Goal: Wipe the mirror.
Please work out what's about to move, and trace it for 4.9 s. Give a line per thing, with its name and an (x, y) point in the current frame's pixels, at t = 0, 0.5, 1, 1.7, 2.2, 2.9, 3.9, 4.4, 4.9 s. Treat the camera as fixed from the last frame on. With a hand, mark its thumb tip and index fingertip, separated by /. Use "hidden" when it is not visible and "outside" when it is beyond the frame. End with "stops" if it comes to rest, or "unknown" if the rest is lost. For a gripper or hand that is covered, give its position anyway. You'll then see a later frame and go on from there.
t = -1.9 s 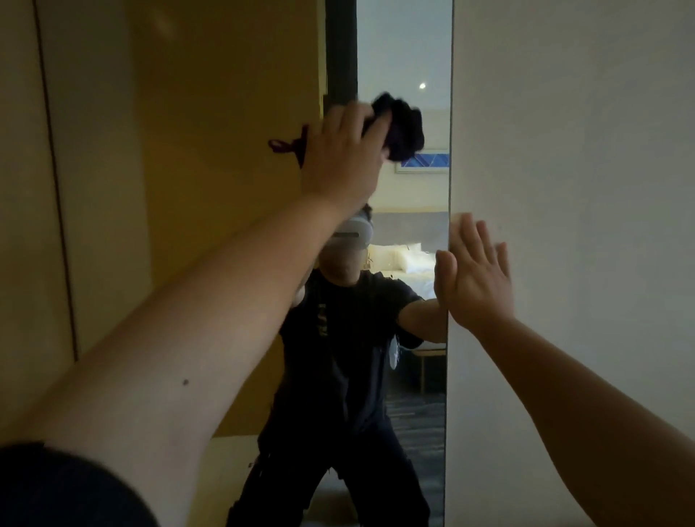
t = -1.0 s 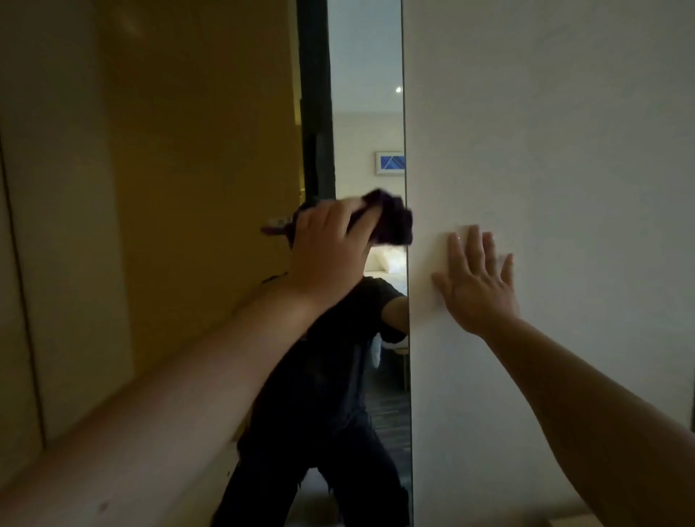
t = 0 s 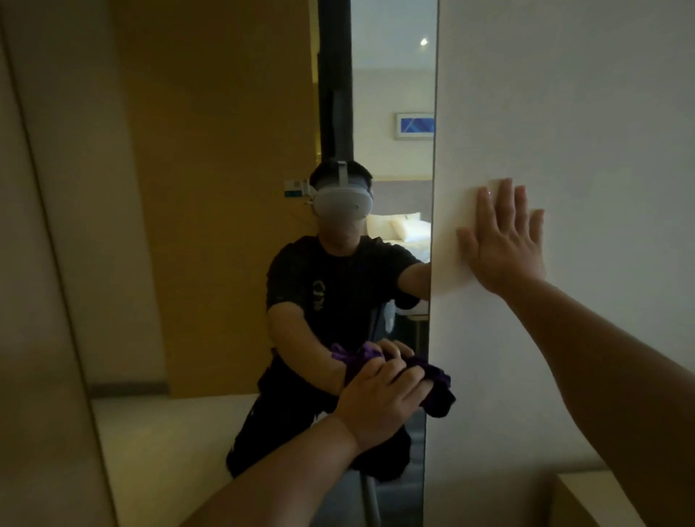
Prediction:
purple cloth: (400, 382) (255, 392) (109, 354) (155, 392) (152, 483) (211, 422) (273, 350) (267, 460) (317, 231)
left hand: (414, 389)/(426, 376) (281, 407)/(294, 387) (131, 359)/(137, 335) (174, 394)/(178, 381) (162, 486)/(175, 475) (221, 424)/(232, 412) (281, 355)/(291, 341) (277, 465)/(294, 454) (319, 240)/(329, 218)
right hand: (460, 230)/(486, 190) (359, 313)/(388, 267) (237, 380)/(248, 330) (236, 373)/(242, 331) (244, 373)/(245, 331) (312, 360)/(314, 321) (345, 364)/(356, 324) (353, 362)/(362, 323) (393, 361)/(407, 322)

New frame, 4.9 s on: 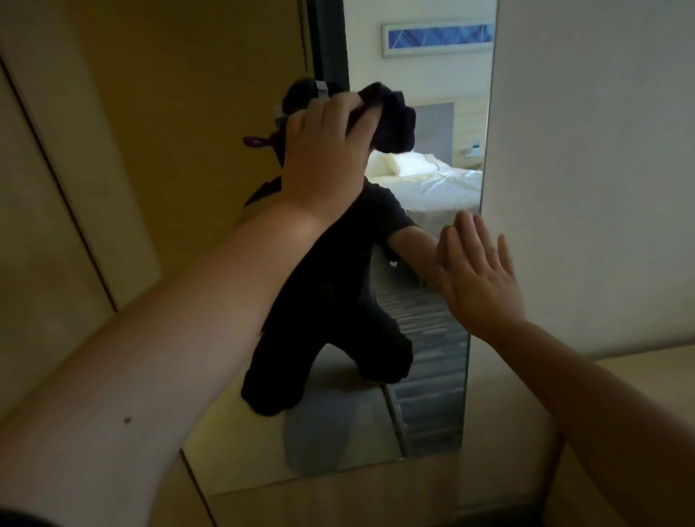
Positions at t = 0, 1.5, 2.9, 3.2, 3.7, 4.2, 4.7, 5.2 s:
purple cloth: (353, 125) (441, 123) (239, 404) (178, 396) (206, 395) (231, 515) (246, 334) (292, 443)
left hand: (356, 137)/(368, 107) (449, 133)/(462, 102) (245, 404)/(247, 383) (188, 393)/(190, 377) (221, 391)/(222, 383) (236, 520)/(252, 501) (262, 337)/(261, 326) (300, 442)/(309, 435)
right hand: (440, 269)/(452, 228) (495, 252)/(509, 214) (319, 380)/(316, 339) (293, 380)/(293, 341) (290, 381)/(289, 343) (293, 377)/(293, 339) (349, 368)/(343, 330) (364, 359)/(359, 328)

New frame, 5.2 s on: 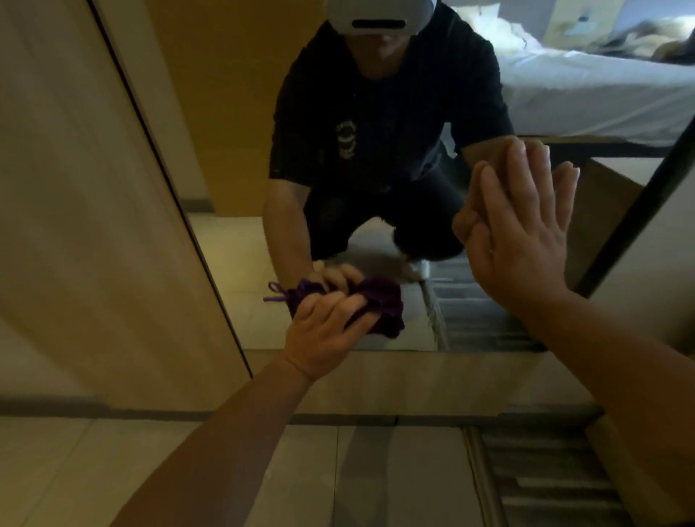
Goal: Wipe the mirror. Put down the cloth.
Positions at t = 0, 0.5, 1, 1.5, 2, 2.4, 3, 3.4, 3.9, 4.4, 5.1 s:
purple cloth: (352, 310) (382, 339) (470, 187) (418, 359) (629, 21) (489, 335) (591, 210) (644, 138) (515, 351) (507, 344) hidden
left hand: (361, 310)/(374, 304) (389, 339)/(406, 327) (490, 188)/(513, 173) (431, 369)/(446, 366) (650, 20)/outside (501, 340)/(513, 338) (606, 213)/(626, 196) (673, 138)/outside (527, 362)/(542, 358) (517, 358)/(532, 349) unknown
right hand: (481, 214)/(492, 161) (492, 217)/(492, 162) (581, 195)/(610, 141) (587, 193)/(608, 139) (673, 164)/(693, 107) (664, 163)/outside outside outside outside outside unknown

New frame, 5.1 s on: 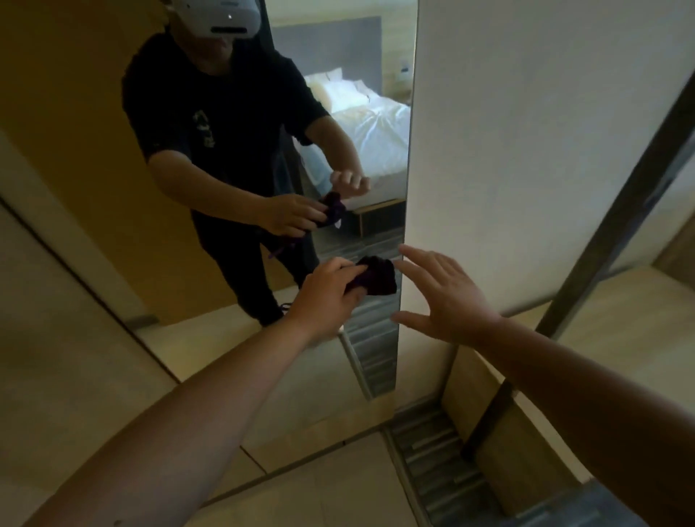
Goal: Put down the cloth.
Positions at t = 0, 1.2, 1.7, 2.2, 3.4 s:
purple cloth: (361, 278) (628, 342) outside (638, 402) (579, 420)
left hand: (361, 287)/(366, 265) (632, 335)/(605, 329) (674, 358)/(672, 358) (601, 394)/(601, 394) (572, 460)/(558, 424)
right hand: (391, 310)/(392, 260) (687, 358)/(662, 318) outside (674, 398)/(660, 393) (616, 465)/(605, 424)

